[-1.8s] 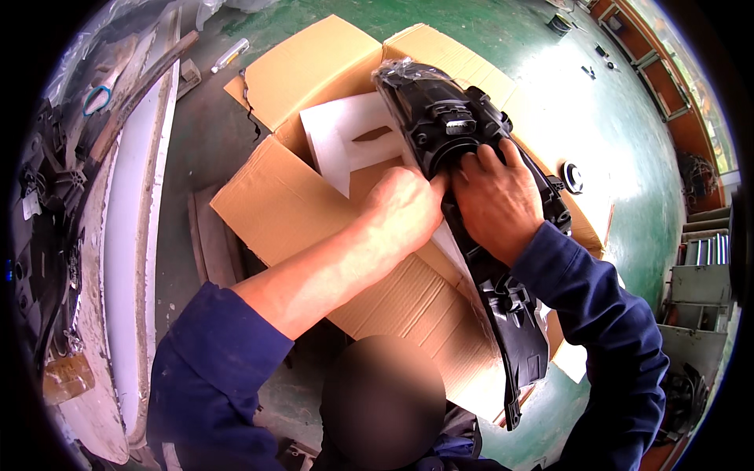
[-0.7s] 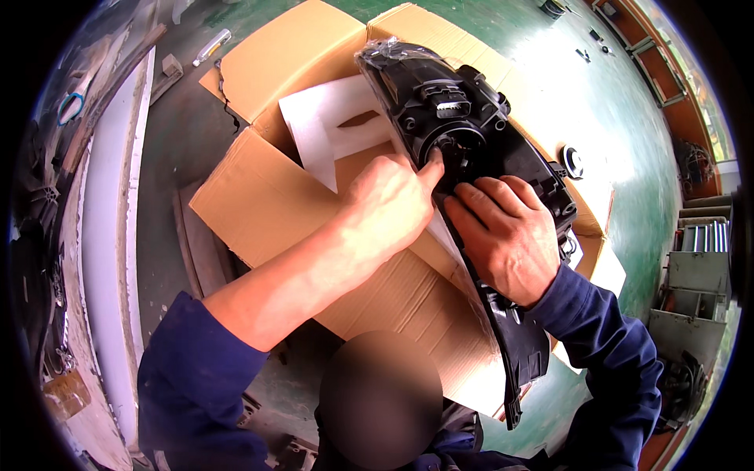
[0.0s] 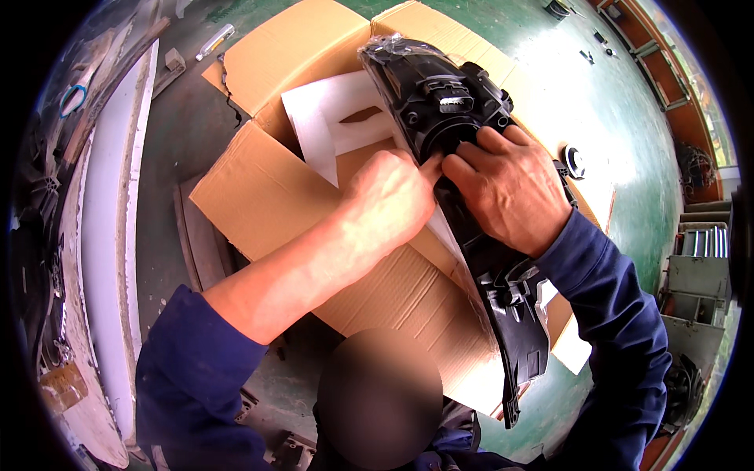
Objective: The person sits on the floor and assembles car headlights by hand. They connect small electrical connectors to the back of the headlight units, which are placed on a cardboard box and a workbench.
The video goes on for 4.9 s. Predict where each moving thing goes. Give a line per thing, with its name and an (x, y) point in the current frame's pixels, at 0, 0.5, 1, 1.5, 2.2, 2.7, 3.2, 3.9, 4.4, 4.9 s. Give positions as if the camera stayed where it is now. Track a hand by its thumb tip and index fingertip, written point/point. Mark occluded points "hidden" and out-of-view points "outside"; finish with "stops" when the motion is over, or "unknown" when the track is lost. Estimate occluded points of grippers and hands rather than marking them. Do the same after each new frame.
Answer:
left hand: (409, 194)/(425, 159) (411, 195)/(431, 161) (421, 196)/(432, 160) (415, 195)/(435, 158) (413, 198)/(427, 166) (408, 197)/(426, 168) (403, 202)/(420, 175) (426, 191)/(434, 161) (426, 193)/(434, 157) (401, 200)/(406, 179)
right hand: (466, 186)/(465, 173) (488, 168)/(486, 162) (508, 167)/(499, 159) (482, 166)/(491, 158) (474, 157)/(476, 152) (478, 155)/(479, 153) (483, 154)/(484, 151) (475, 147)/(470, 137) (497, 193)/(477, 167) (493, 216)/(477, 184)

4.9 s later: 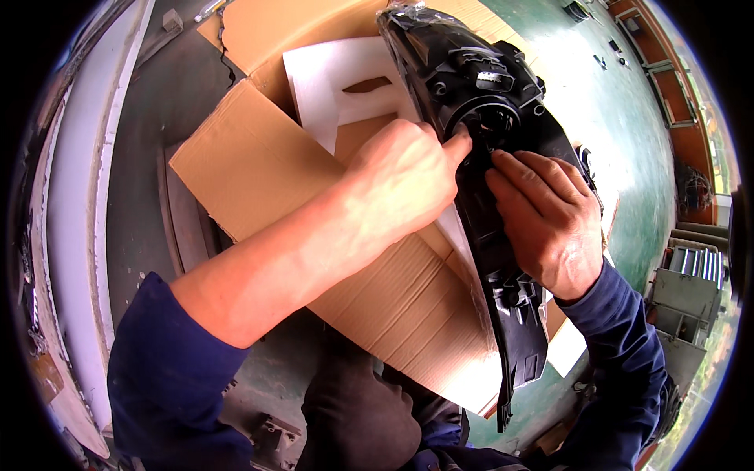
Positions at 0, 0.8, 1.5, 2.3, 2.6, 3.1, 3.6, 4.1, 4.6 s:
left hand: (409, 180)/(415, 158) (416, 175)/(438, 140) (427, 183)/(435, 164) (406, 184)/(430, 143) (389, 202)/(395, 199) (403, 179)/(428, 132) (409, 170)/(436, 116) (414, 169)/(407, 174) (397, 165)/(392, 159)
right hand: (514, 210)/(502, 173) (488, 181)/(489, 153) (483, 167)/(486, 159) (475, 163)/(478, 155) (470, 159)/(470, 148) (498, 211)/(494, 177) (488, 228)/(488, 189) (463, 184)/(471, 136) (460, 179)/(462, 125)

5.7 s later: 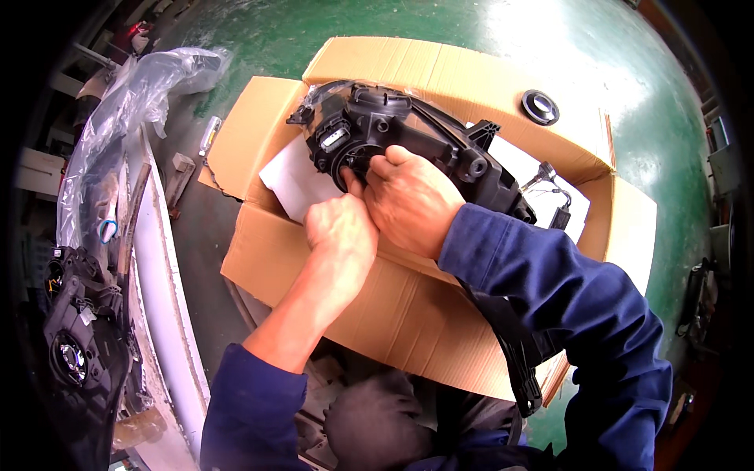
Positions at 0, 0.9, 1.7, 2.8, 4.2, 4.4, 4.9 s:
left hand: (352, 217)/(347, 224) (342, 212)/(342, 161) (331, 192)/(341, 151) (327, 186)/(341, 151) (346, 222)/(351, 180) (361, 244)/(360, 217) (393, 200)/(373, 180)
right hand: (378, 207)/(371, 171) (388, 217)/(391, 204) (386, 226)/(393, 217) (389, 225)/(396, 221) (409, 252)/(410, 238) (437, 264)/(428, 246) (493, 294)/(487, 281)

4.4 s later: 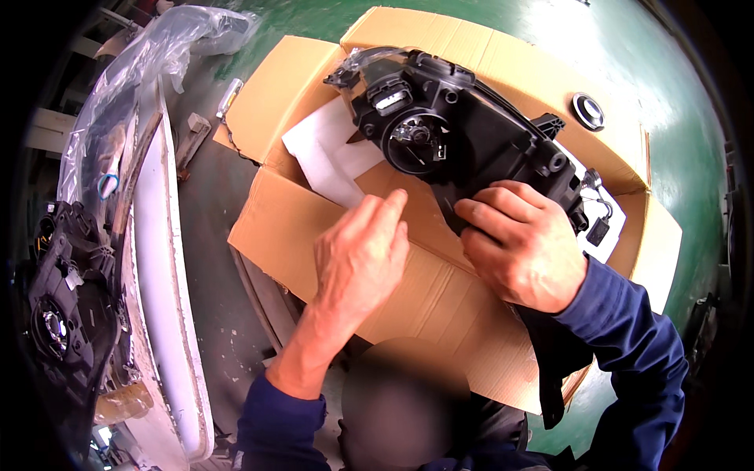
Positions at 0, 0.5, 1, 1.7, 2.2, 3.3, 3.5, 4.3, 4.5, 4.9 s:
small black wired connector with metal terminal: hidden hidden hidden (404, 145) (385, 155) (382, 181) (381, 189) (380, 198) (385, 194) (391, 183)
left hand: (398, 224)/(401, 192) (439, 179)/(418, 154) (444, 150)/(441, 143) (389, 147)/(402, 143) (366, 159)/(375, 145) (362, 176)/(374, 164) (358, 184)/(376, 172) (357, 196)/(375, 179) (360, 198)/(378, 170) (372, 200)/(384, 162)
right hand: (483, 256)/(478, 235) (539, 298)/(539, 283) (599, 318)/(607, 310) (587, 328)/(595, 320) (580, 329)/(587, 321) (579, 326)/(587, 315) (579, 328)/(587, 315) (580, 324)/(586, 311) stops

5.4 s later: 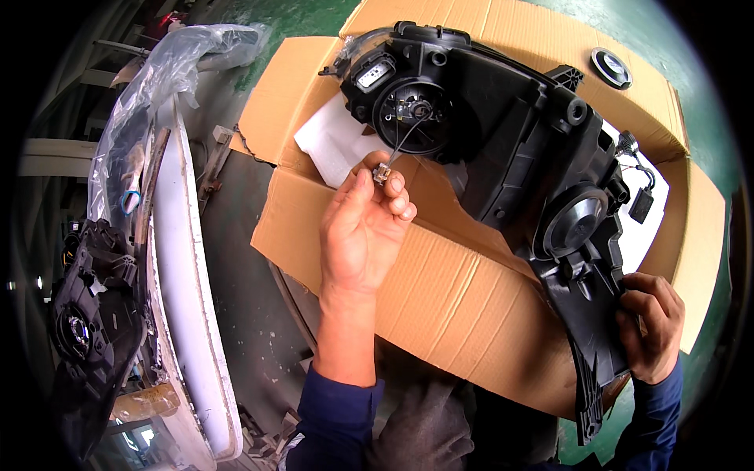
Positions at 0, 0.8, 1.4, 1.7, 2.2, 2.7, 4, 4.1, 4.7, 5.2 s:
small black wired connector with metal terminal: (382, 173) (384, 178) (399, 181) (393, 180) (399, 177) (425, 164) (421, 180) (413, 182) (400, 183) (402, 183)
left hand: (355, 172)/(382, 154) (362, 174)/(382, 157) (377, 184)/(388, 160) (372, 185)/(377, 155) (390, 193)/(390, 155) (414, 176)/(421, 139) (426, 197)/(413, 157) (413, 191)/(405, 159) (383, 188)/(390, 167) (384, 188)/(396, 167)

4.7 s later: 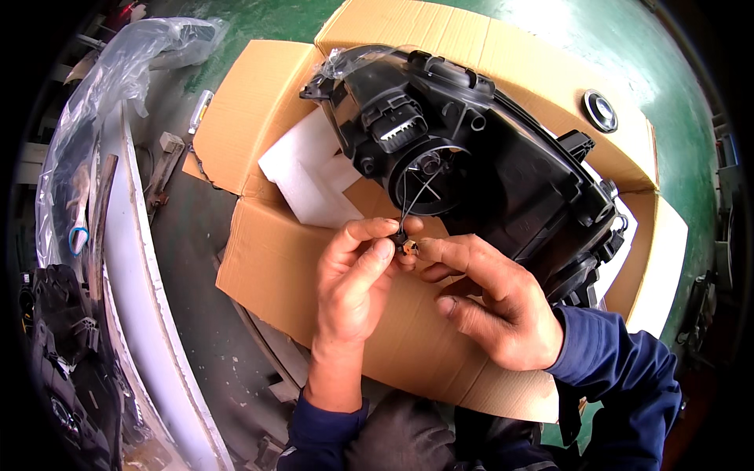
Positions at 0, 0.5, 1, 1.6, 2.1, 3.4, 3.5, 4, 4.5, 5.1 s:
small black wired connector with metal terminal: (404, 244) (405, 243) (407, 245) (401, 245) (403, 244) (415, 248) (412, 247) (431, 227) hidden hidden
left hand: (382, 246)/(390, 222) (383, 245)/(395, 220) (400, 262)/(401, 231) (400, 263)/(394, 229) (401, 262)/(398, 228) (408, 263)/(400, 234) (410, 263)/(404, 234) (428, 235)/(428, 217) (421, 381)/(411, 350) (408, 445)/(390, 438)
right hand: (452, 308)/(427, 249) (451, 333)/(417, 280) (456, 327)/(432, 300) (455, 324)/(436, 297) (450, 327)/(435, 295) (453, 326)/(438, 294) (452, 324)/(436, 291) (452, 305)/(439, 286) (457, 292)/(449, 284) (42, 305)/(33, 282)

